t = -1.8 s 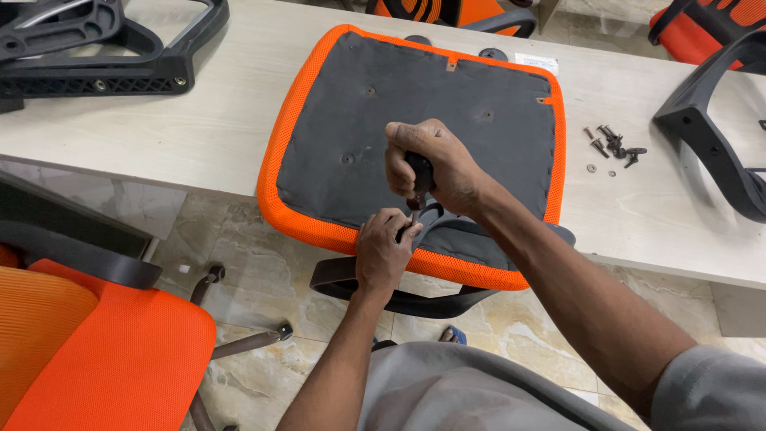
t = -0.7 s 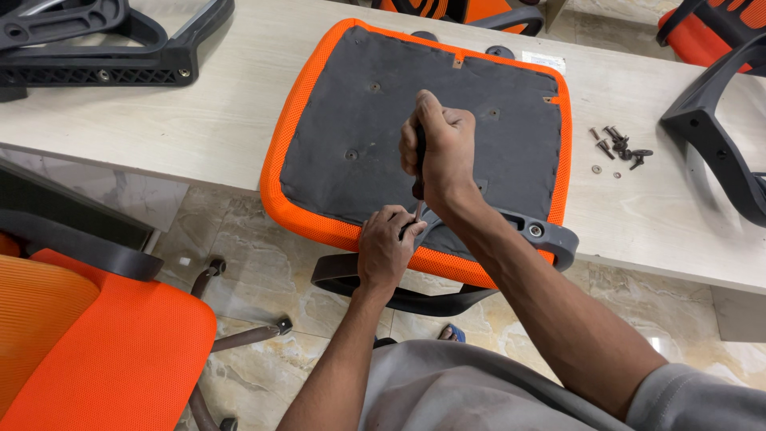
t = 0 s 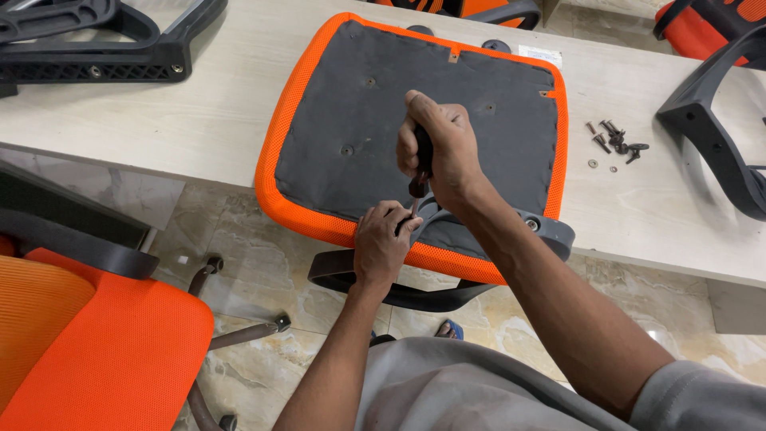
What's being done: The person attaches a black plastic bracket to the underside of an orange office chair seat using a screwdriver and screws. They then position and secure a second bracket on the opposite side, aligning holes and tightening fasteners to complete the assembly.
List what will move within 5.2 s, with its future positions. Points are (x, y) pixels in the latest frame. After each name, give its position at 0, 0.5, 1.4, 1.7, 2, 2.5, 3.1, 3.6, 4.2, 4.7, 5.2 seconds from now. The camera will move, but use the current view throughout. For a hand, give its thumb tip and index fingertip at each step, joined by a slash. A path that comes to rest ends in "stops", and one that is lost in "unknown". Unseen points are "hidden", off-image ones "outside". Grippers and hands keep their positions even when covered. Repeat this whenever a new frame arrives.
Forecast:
black-handled screwdriver: (420, 180) (405, 184) (406, 175) (402, 169) (403, 171) (404, 168) (409, 171) (436, 174) (425, 172) (416, 178) (406, 172)
right hand: (415, 90)/(414, 148) (401, 92)/(395, 150) (409, 91)/(408, 132) (388, 99)/(393, 138) (386, 102)/(398, 145) (396, 102)/(402, 139) (404, 107)/(410, 140) (431, 110)/(431, 148) (413, 101)/(417, 134) (385, 101)/(398, 144) (396, 85)/(401, 127)

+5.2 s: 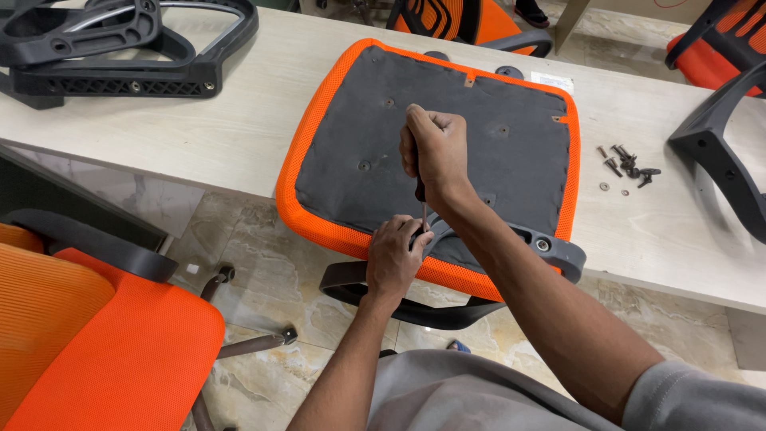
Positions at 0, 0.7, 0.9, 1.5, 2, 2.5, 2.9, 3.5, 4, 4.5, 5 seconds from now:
black-handled screwdriver: (420, 188) (514, 197) (571, 204) (605, 190) (583, 198) (603, 217) stops
orange chair seat with black underside and armrest bracket: (432, 162) (432, 162) (432, 162) (432, 162) (432, 162) (432, 162) (429, 176) (383, 163) (377, 164) (371, 164) (381, 158)
left hand: (431, 235)/(420, 228) (433, 236)/(426, 227) (438, 232)/(434, 223) (516, 244)/(510, 223) (497, 262)/(488, 235) (416, 260)/(415, 263) (457, 260)/(433, 267) (379, 254)/(359, 272) (373, 260)/(357, 274) (354, 272)/(340, 283) (353, 269)/(345, 277)
right hand: (410, 109)/(415, 147) (584, 144)/(576, 161) (635, 212)/(609, 206) (613, 210)/(594, 203) (562, 206)/(576, 201) (550, 208)/(550, 214) (558, 220)/(546, 227) (459, 246)/(453, 249) (445, 251)/(435, 265) (492, 141)/(497, 132) (474, 116)/(497, 131)

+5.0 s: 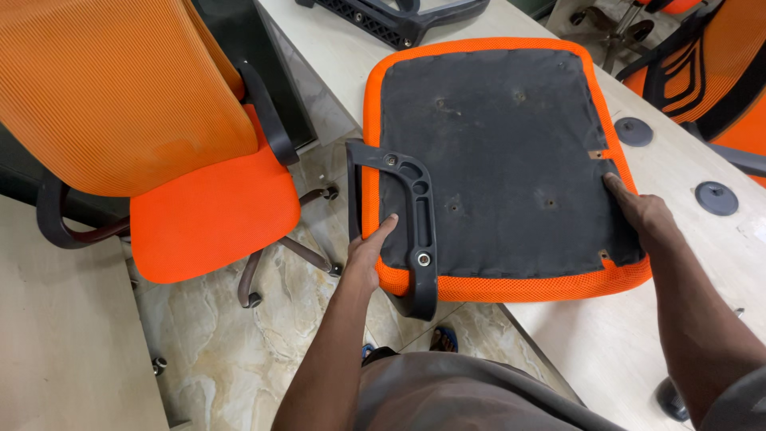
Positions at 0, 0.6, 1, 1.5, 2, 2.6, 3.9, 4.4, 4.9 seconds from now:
orange chair seat with black underside and armrest bracket: (497, 168) (485, 165) (497, 161) (427, 96) stops
orange mesh backrest: (120, 102) (120, 102) (120, 102) (120, 102) (120, 102) (120, 102) (106, 59) outside outside
left hand: (395, 216)/(388, 224) (385, 203)/(366, 220) (397, 208)/(383, 226) (336, 220)/(343, 231) (186, 182)/(196, 189) (73, 150)/(84, 157) outside outside outside
right hand: (608, 176)/(626, 212) (601, 178)/(619, 215) (607, 172)/(634, 179) (413, 146)/(423, 124) (253, 128)/(263, 108) (186, 83)/(207, 63) (223, 88)/(228, 91) (297, 2)/(301, 11) outside

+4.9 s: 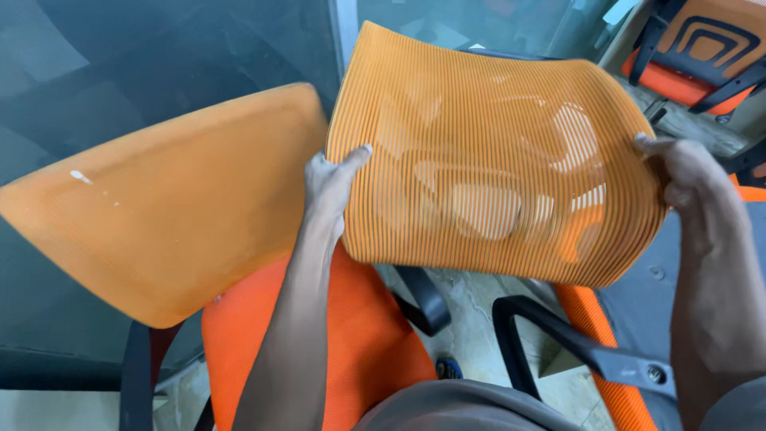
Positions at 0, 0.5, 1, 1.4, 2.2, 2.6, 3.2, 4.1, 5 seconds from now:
orange chair seat with black underside and armrest bracket: (658, 305) (658, 305) (658, 305) (658, 305) (658, 305) (658, 305) outside outside outside
orange mesh backrest: (491, 162) (559, 112) (546, 103) (560, 106) (554, 121) stops
left hand: (366, 151)/(364, 146) (442, 92)/(435, 91) (433, 85)/(424, 91) (457, 136)/(435, 132) (496, 159)/(450, 150) (537, 230)/(508, 213) (628, 269)/(589, 246) (599, 271)/(551, 244) (687, 371)/(648, 333)
right hand: (641, 135)/(633, 142) (678, 133)/(678, 109) (626, 169)/(636, 152) (636, 163)/(649, 157) (663, 192)/(687, 177) (706, 276)/(726, 262) outside outside outside

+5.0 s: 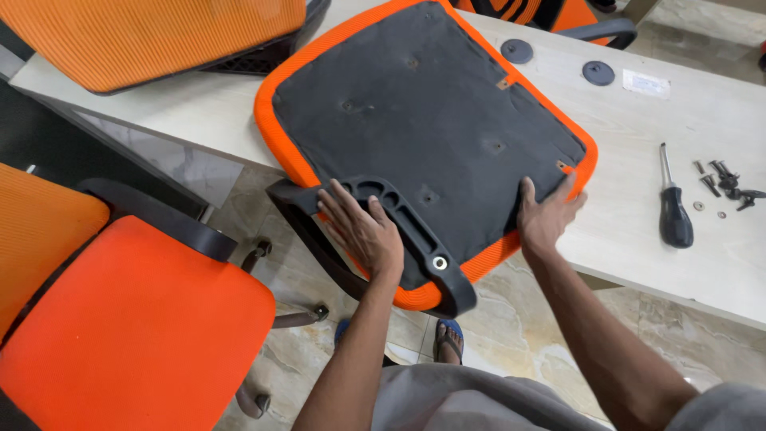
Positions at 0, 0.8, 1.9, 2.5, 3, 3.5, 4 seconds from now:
orange chair seat with black underside and armrest bracket: (425, 146) (409, 155) (425, 186) (410, 195) (413, 200) (299, 229) (184, 295)
left hand: (372, 197)/(330, 182) (331, 220)/(315, 238) (322, 205)/(301, 213) (310, 220)/(287, 241) (317, 233)/(292, 258) (179, 308)/(172, 332) (35, 396)/(48, 410)
right hand: (524, 181)/(577, 172) (528, 167)/(563, 160) (532, 186)/(547, 205) (516, 180)/(526, 188) (509, 169)/(519, 181) (406, 175)/(418, 182) (269, 212)/(294, 216)

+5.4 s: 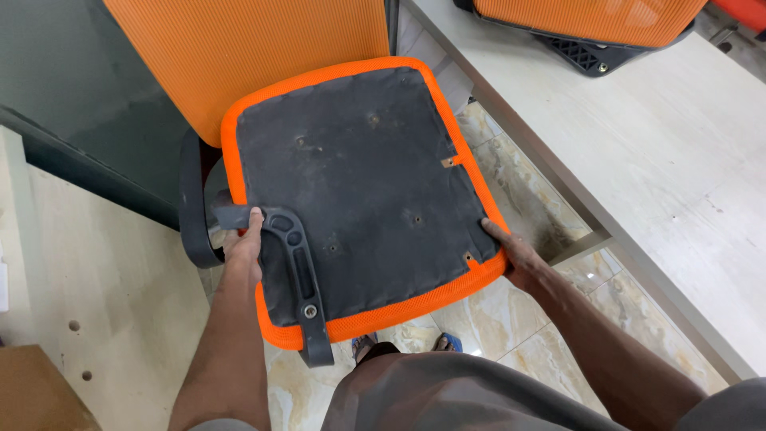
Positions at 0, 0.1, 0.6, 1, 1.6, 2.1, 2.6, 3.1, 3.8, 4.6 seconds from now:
orange chair seat with black underside and armrest bracket: (357, 198) (365, 196) (401, 192) (400, 193) (438, 187) (427, 195) (428, 190) (436, 192) (461, 256) (461, 256)
left hand: (257, 209)/(243, 216) (257, 206)/(249, 210) (292, 200)/(282, 194) (295, 212)/(280, 213) (324, 230)/(315, 238) (306, 223)/(278, 229) (311, 225)/(283, 225) (352, 209)/(346, 202) outside outside
right hand: (486, 222)/(476, 232) (494, 217)/(484, 229) (525, 221)/(512, 230) (528, 230)/(515, 236) (579, 219)/(561, 215) (551, 255)/(530, 251) (561, 257)/(530, 252) (565, 256)/(527, 255) (758, 401)/(707, 360) outside

